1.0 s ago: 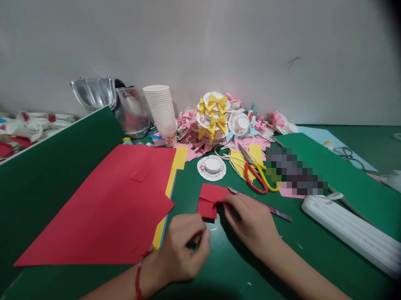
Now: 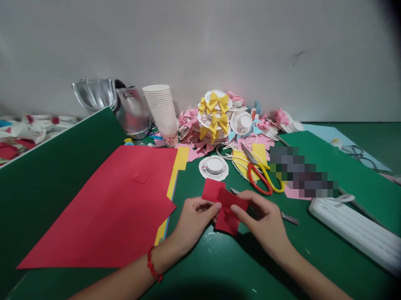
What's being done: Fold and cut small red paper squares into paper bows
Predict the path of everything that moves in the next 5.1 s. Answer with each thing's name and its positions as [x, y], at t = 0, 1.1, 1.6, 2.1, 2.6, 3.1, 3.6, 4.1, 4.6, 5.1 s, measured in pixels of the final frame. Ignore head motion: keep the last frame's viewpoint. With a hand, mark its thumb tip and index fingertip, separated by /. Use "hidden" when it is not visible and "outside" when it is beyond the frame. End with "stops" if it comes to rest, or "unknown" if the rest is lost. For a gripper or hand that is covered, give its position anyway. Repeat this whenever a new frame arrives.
left hand: [224, 206]/[224, 215] [222, 202]/[214, 190] [223, 203]/[219, 197] [224, 213]/[220, 204] [225, 217]/[217, 204] [229, 220]/[219, 204] [225, 214]/[216, 203] [224, 214]/[210, 198] [223, 210]/[208, 197] [210, 194]/[198, 184]
right hand: [232, 205]/[232, 206] [228, 217]/[216, 217] [227, 210]/[230, 210] [231, 211]/[241, 201] [229, 214]/[228, 214] [227, 212]/[227, 208] [228, 210]/[235, 205] [230, 207]/[239, 192] [226, 210]/[235, 196] [232, 204]/[245, 202]

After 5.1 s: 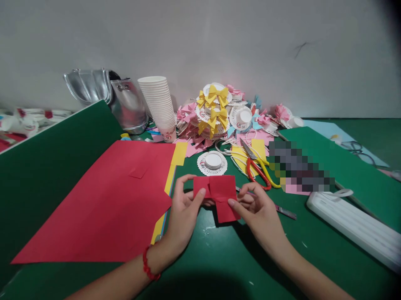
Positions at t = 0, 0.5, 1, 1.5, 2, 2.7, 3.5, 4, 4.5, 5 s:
small folded red paper: [219, 194] [212, 182] [214, 180] [215, 182] [216, 183] [214, 185] stops
left hand: [207, 189]/[196, 179] [214, 206]/[221, 196] [216, 203]/[221, 203] [218, 200]/[214, 200] [218, 202]/[215, 199] [219, 202]/[214, 203] [214, 198]/[206, 199] [214, 198]/[204, 200] [216, 199]/[202, 201] [215, 198]/[200, 201]
right hand: [229, 199]/[242, 197] [227, 206]/[229, 200] [227, 208]/[227, 207] [224, 209]/[228, 208] [225, 206]/[229, 207] [224, 208]/[230, 209] [225, 205]/[233, 198] [225, 202]/[229, 196] [222, 205]/[225, 212] [222, 203]/[223, 210]

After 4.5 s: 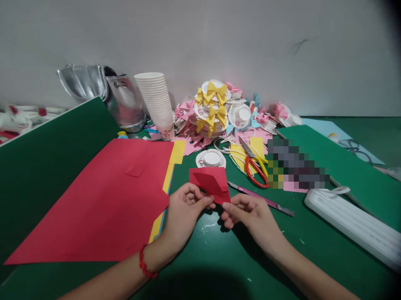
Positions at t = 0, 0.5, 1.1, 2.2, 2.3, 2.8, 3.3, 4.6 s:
small folded red paper: [211, 183] [209, 184] [207, 182] [212, 188] [210, 187] [212, 187] [210, 184] [227, 200]
left hand: [214, 197]/[200, 199] [213, 196]/[198, 200] [213, 198]/[195, 200] [218, 207]/[202, 207] [215, 203]/[198, 205] [219, 206]/[202, 205] [214, 199]/[198, 193] [213, 199]/[205, 201]
right hand: [221, 203]/[224, 210] [220, 201]/[221, 208] [220, 204]/[224, 211] [217, 212]/[223, 213] [221, 211]/[227, 211] [217, 210]/[222, 215] [224, 209]/[227, 206] [220, 214]/[219, 203]

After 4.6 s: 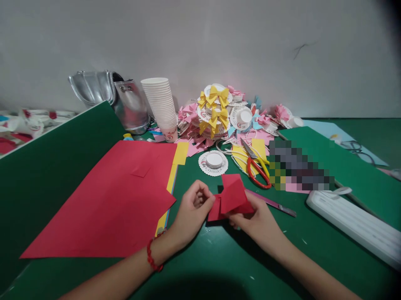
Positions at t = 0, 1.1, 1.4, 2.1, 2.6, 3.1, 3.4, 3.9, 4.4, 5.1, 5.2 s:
small folded red paper: [230, 199] [240, 194] [242, 193] [243, 197] [242, 196] [245, 196] [250, 196] [252, 195] [247, 191] [250, 195] [254, 193]
left hand: [217, 198]/[209, 200] [218, 201]/[217, 201] [217, 201]/[217, 205] [222, 203]/[213, 200] [223, 203]/[214, 203] [224, 204]/[211, 202] stops
right hand: [223, 213]/[222, 202] [231, 203]/[232, 208] [230, 201]/[234, 209] [227, 201]/[228, 197] [227, 203]/[228, 203] [228, 203]/[236, 195] [234, 199]/[242, 191] [238, 195]/[246, 189] [230, 199]/[238, 194] [231, 197]/[239, 193] [233, 195]/[241, 192]

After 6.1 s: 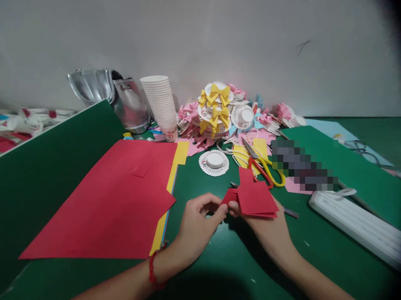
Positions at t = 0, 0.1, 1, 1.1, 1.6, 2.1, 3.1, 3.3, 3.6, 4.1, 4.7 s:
small folded red paper: [252, 197] [250, 194] [254, 193] [251, 196] [237, 186] [239, 195] [226, 193] [226, 193] [225, 189] [231, 185] [221, 181]
left hand: [229, 205]/[229, 216] [228, 205]/[228, 216] [223, 206]/[223, 204] [226, 206]/[224, 206] [218, 199]/[215, 207] [224, 208]/[217, 215] [226, 200]/[220, 205] [224, 197]/[214, 194] [219, 192]/[211, 186] [220, 209]/[219, 185] [221, 203]/[225, 203]
right hand: [230, 202]/[239, 200] [229, 203]/[239, 198] [238, 202]/[255, 189] [235, 206]/[253, 193] [233, 201]/[251, 186] [242, 193]/[243, 181] [232, 199]/[242, 189] [231, 200]/[238, 199] [229, 201]/[235, 199] [233, 197]/[238, 197] [226, 210]/[224, 202]

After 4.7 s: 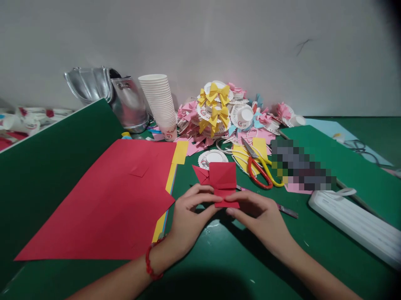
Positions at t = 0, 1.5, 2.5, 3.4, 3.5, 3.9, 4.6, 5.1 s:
small folded red paper: [220, 181] [219, 180] [214, 182] [215, 184] [215, 185] [216, 186] [211, 184] [210, 185]
left hand: [220, 204]/[224, 203] [220, 199]/[216, 200] [219, 199]/[212, 201] [219, 201]/[205, 203] [219, 201]/[202, 205] [219, 204]/[207, 213] [218, 199]/[203, 210] [218, 200]/[203, 211]
right hand: [225, 211]/[223, 203] [228, 204]/[231, 208] [226, 206]/[237, 199] [220, 206]/[223, 209] [220, 206]/[223, 210] [222, 208]/[225, 215] [222, 206]/[224, 212] [229, 198]/[225, 210]

